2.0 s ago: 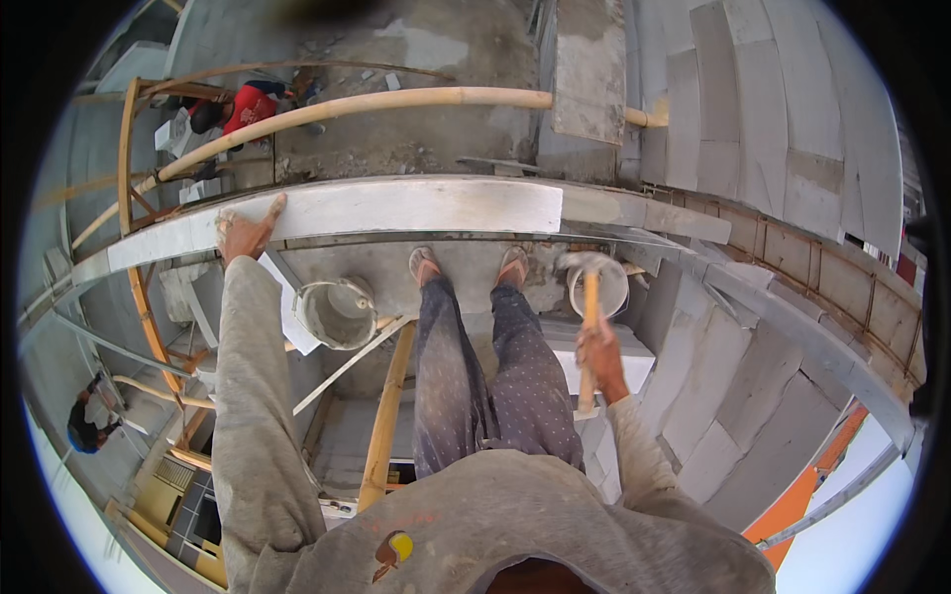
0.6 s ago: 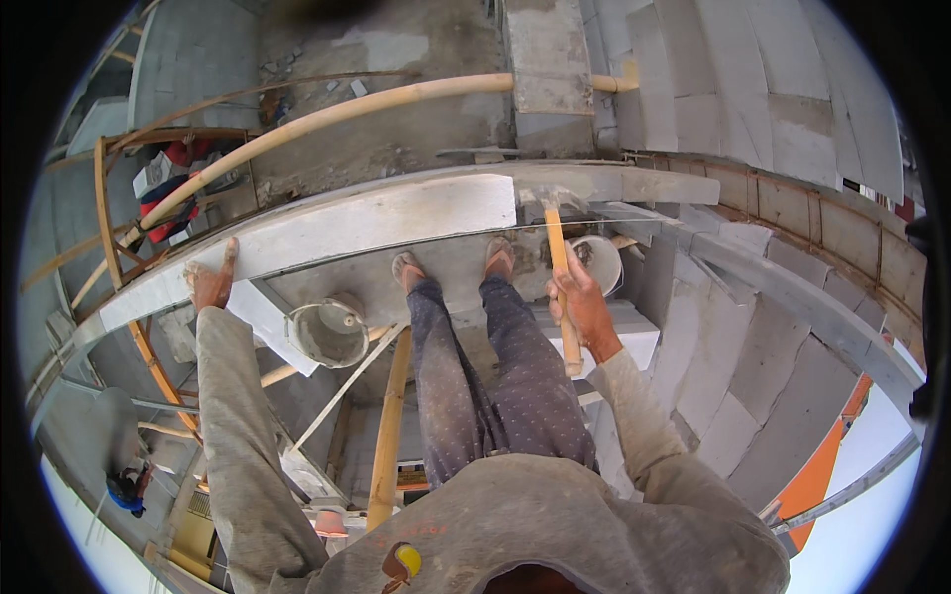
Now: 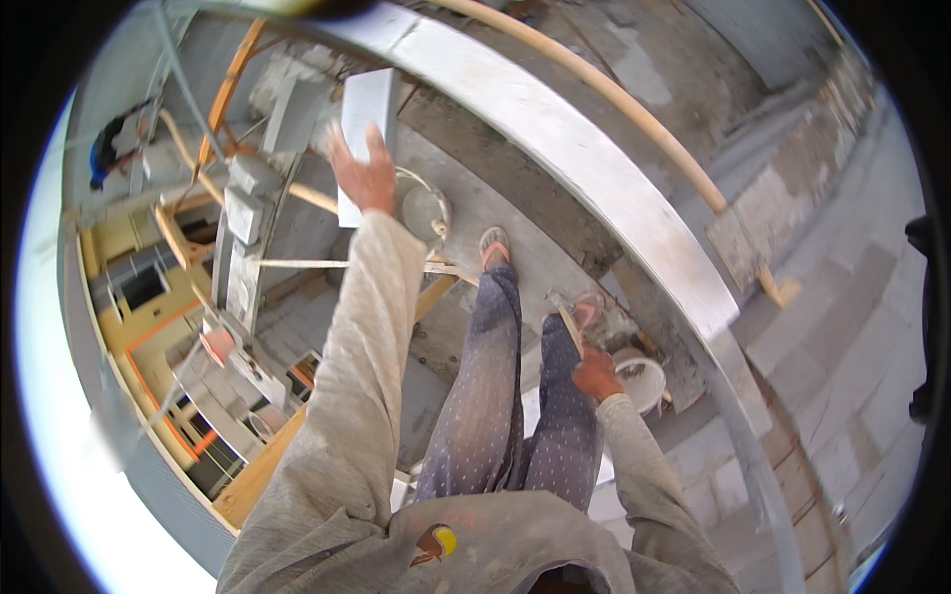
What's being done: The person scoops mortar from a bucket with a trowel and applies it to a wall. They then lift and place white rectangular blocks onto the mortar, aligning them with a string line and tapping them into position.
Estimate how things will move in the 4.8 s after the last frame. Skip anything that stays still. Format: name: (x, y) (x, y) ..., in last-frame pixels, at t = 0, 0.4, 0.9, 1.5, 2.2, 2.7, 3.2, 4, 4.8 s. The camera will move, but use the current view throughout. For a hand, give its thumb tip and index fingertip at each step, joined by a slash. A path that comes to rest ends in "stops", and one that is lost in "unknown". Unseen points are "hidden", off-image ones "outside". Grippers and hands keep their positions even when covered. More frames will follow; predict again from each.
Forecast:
wooden-handled hammer: (572, 330) (555, 257) (545, 272) hidden hidden hidden hidden hidden hidden
mortar bucket with handle: (416, 212) (426, 218) (456, 221) (523, 309) (580, 354) (573, 343) (565, 347) (574, 354) (574, 343)
square-bladed trowel: (437, 226) (437, 226) (437, 226) (558, 344) (547, 362) (656, 445) (693, 436) (748, 419) (748, 447)
left hand: (386, 133)/(344, 127) (390, 226)/(367, 226) (423, 236)/(419, 230) (469, 316)/(469, 302) (541, 362)/(549, 335) (527, 351)/(533, 340) (521, 361)/(526, 348) (534, 374)/(538, 363) (536, 361)/(539, 349)
right hand: (584, 368)/(589, 338) (569, 299)/(570, 267) (549, 297)/(562, 276) (545, 349)/(559, 332) (557, 398)/(572, 386) (637, 488)/(651, 478) (685, 498)/(696, 495) (738, 437)/(754, 417) (705, 475)/(718, 468)

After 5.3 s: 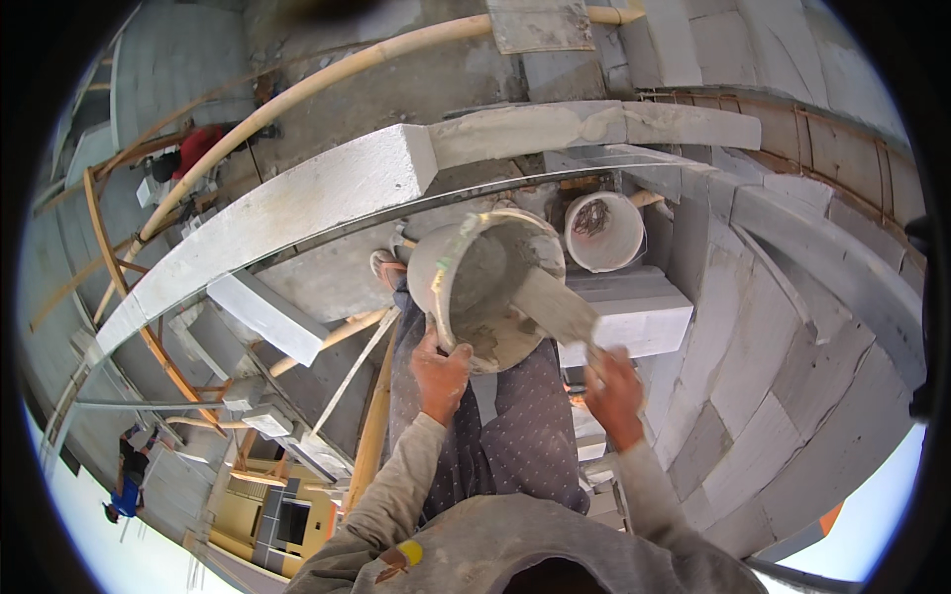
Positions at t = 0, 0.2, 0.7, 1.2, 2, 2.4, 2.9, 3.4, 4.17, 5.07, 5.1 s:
mortar bucket with handle: (487, 291) (496, 303) (463, 298) (422, 319) (415, 321) (413, 320) (415, 321) (441, 305) (467, 285) (426, 288) (428, 289)
square-bladed trowel: (569, 319) (532, 317) (503, 300) (595, 142) (533, 163) (557, 165) (556, 145) (494, 307) (535, 303) (759, 167) (759, 167)
left hand: (463, 348)/(456, 327) (461, 365)/(448, 333) (421, 361)/(418, 343) (391, 376)/(386, 360) (389, 380)/(384, 365) (386, 379)/(379, 365) (383, 373)/(378, 361) (404, 361)/(401, 344) (412, 335)/(410, 315) (370, 336)/(369, 314) (372, 336)/(371, 314)
right hand: (593, 370)/(598, 352) (532, 344)/(539, 326) (509, 354)/(523, 337) (569, 171)/(564, 173) (542, 178)/(526, 168) (532, 201)/(525, 200) (514, 170)/(548, 171) (517, 360)/(521, 333) (539, 367)/(556, 345) (751, 213)/(758, 194) (753, 211)/(760, 194)

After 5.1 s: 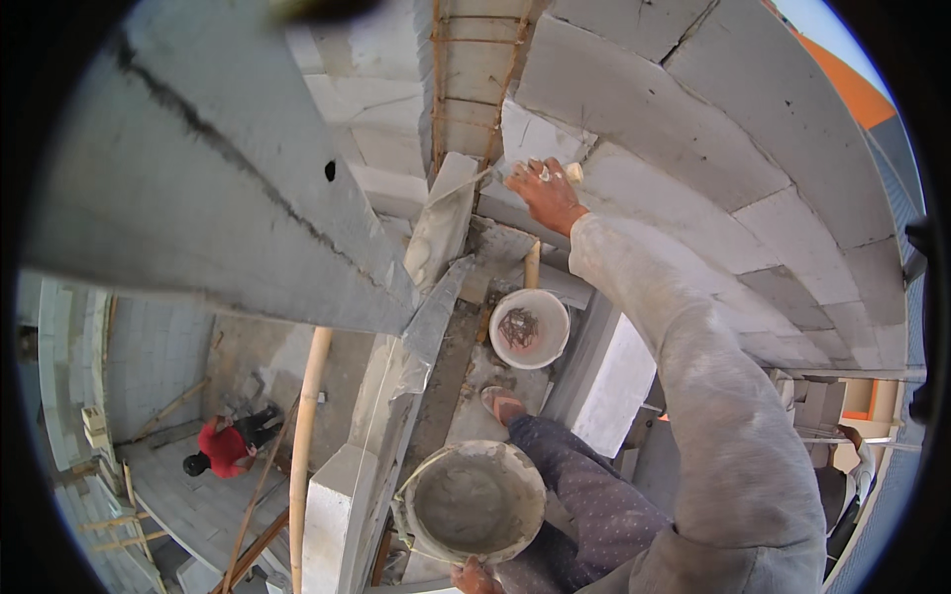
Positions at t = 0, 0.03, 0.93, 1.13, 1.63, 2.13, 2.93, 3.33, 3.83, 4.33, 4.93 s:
square-bladed trowel: (484, 175) (486, 175) (489, 223) (486, 200) (477, 145) (502, 207) (525, 187) (482, 146) (461, 237) (471, 217) (507, 418)
left hand: (471, 560)/(458, 548) (472, 558)/(459, 547) (480, 551)/(471, 547) (478, 556)/(467, 549) (500, 554)/(493, 549) (504, 544)/(494, 538) (501, 547)/(491, 541) (503, 546)/(495, 541) (506, 541)/(497, 537) stops
right hand: (530, 197)/(512, 184) (529, 194)/(512, 180) (513, 245)/(511, 228) (523, 214)/(528, 202) (516, 164)/(508, 146) (542, 229)/(540, 213) (537, 206)/(550, 211) (522, 173)/(529, 158) (507, 236)/(504, 221) (515, 214)/(516, 199) (542, 443)/(547, 434)

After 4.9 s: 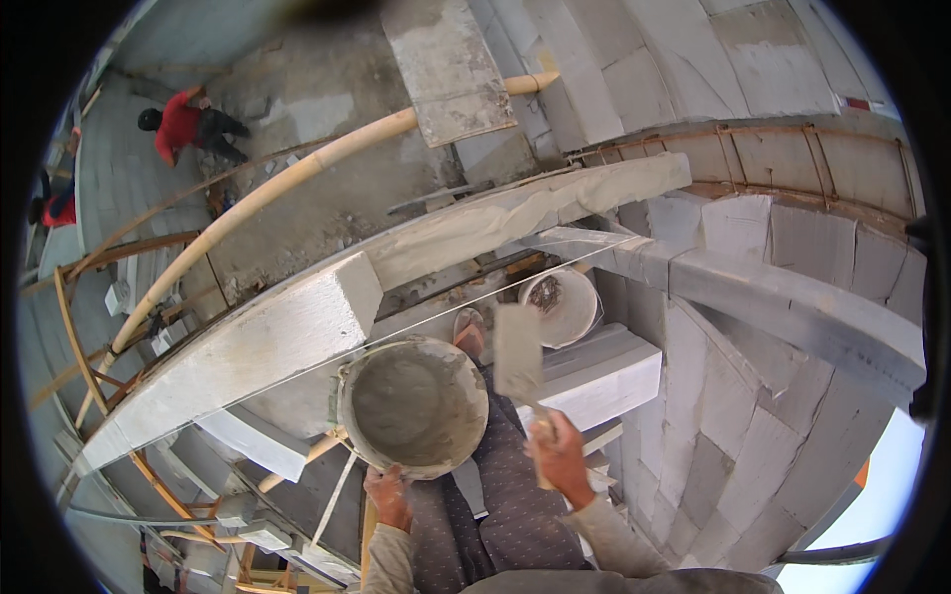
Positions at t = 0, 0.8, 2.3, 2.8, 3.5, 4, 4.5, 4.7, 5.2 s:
mortar bucket with handle: (412, 407) (384, 429) (341, 424) (322, 442) (351, 433) (352, 425) (341, 428) (342, 428) (349, 427)
square-bladed trowel: (522, 371) (519, 220) (394, 406) (409, 402) (394, 434) (400, 312) (460, 327) (403, 265) (450, 308)
left hand: (398, 466)/(387, 452) (377, 483)/(368, 472) (345, 475)/(339, 466) (334, 493)/(328, 485) (339, 494)/(325, 475) (339, 486)/(328, 470) (331, 485)/(323, 474) (333, 486)/(326, 474) (340, 485)/(333, 472)
right hand: (535, 420)/(537, 414) (468, 246)/(487, 248) (379, 461)/(379, 442) (362, 451)/(362, 433) (452, 498)/(437, 469) (414, 416)/(424, 378) (412, 433)/(434, 404) (362, 396)/(382, 363) (447, 411)/(432, 389)

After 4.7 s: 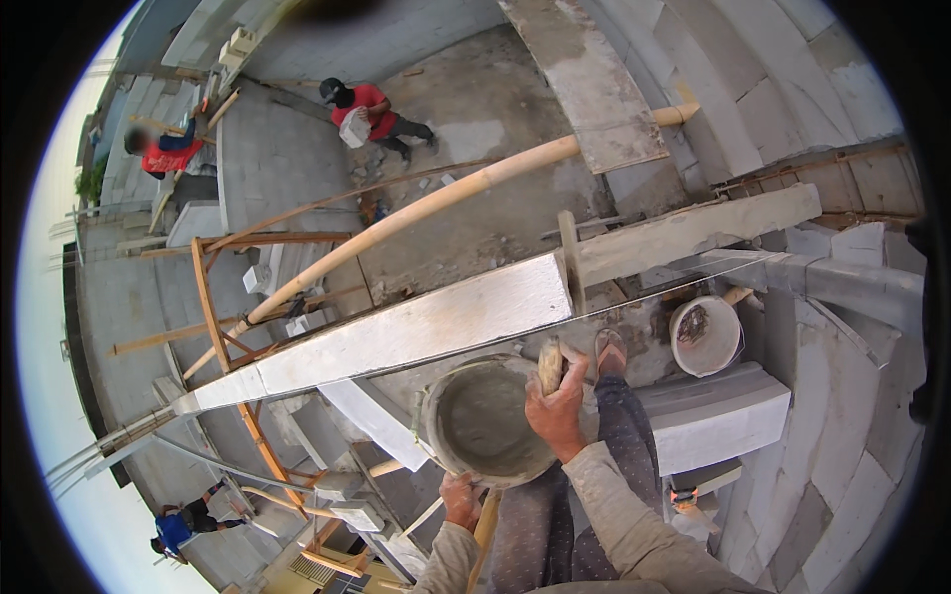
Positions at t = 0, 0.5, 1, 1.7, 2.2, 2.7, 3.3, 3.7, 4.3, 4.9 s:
mortar bucket with handle: (493, 420) (501, 420) (534, 423) (501, 412) (500, 423) (506, 417) (459, 408) (424, 409) (425, 419) (425, 419)
square-bladed trowel: (569, 282) (609, 327) (566, 434) (589, 394) (554, 329) (571, 431) (432, 403) stops
white rectangular block: (374, 422) (374, 422) (374, 422) (374, 422) (374, 422) (374, 422) (374, 422) (374, 422) (376, 426) (351, 450)
left hand: (469, 473)/(465, 461) (477, 473)/(474, 459) (498, 474)/(496, 462) (475, 470)/(469, 453) (472, 478)/(466, 463) (482, 473)/(479, 460) (475, 446)/(473, 443) (451, 433)/(448, 429) (430, 456)/(446, 443) (415, 472)/(424, 463)
right hand: (536, 383)/(561, 356) (615, 403)/(601, 385) (579, 456)/(587, 437) (609, 464)/(607, 436) (552, 407)/(572, 374) (539, 480)/(558, 454) (482, 454)/(472, 430) (365, 409)/(367, 394) (355, 372)/(363, 355) (355, 409)/(343, 429)

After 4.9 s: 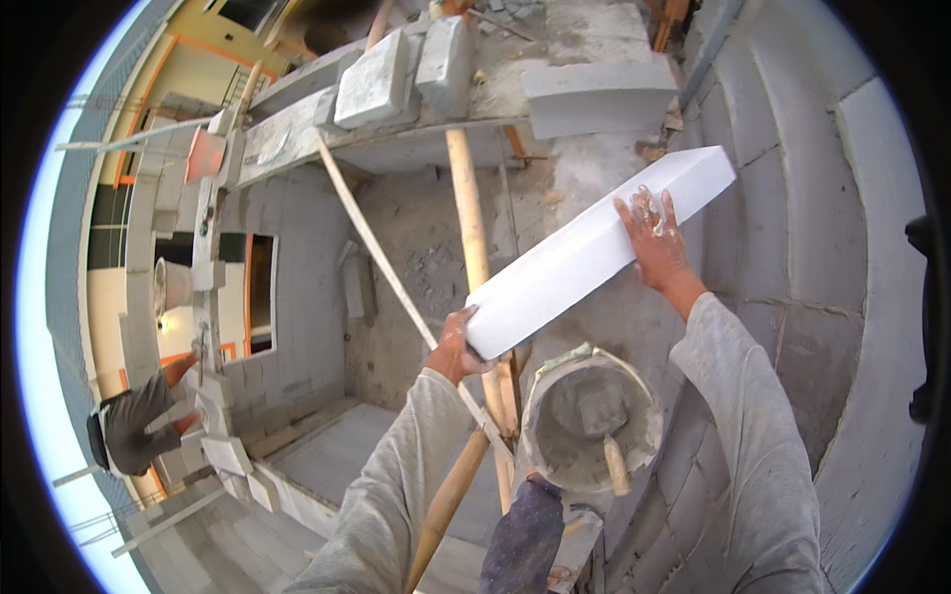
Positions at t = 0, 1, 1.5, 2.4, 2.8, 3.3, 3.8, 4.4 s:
white rectangular block: (599, 252) outside hidden hidden hidden outside outside outside
left hand: (475, 304)/(486, 317) (483, 450)/(468, 411) unknown
right hand: (640, 256)/(615, 206) outside/(675, 578) unknown

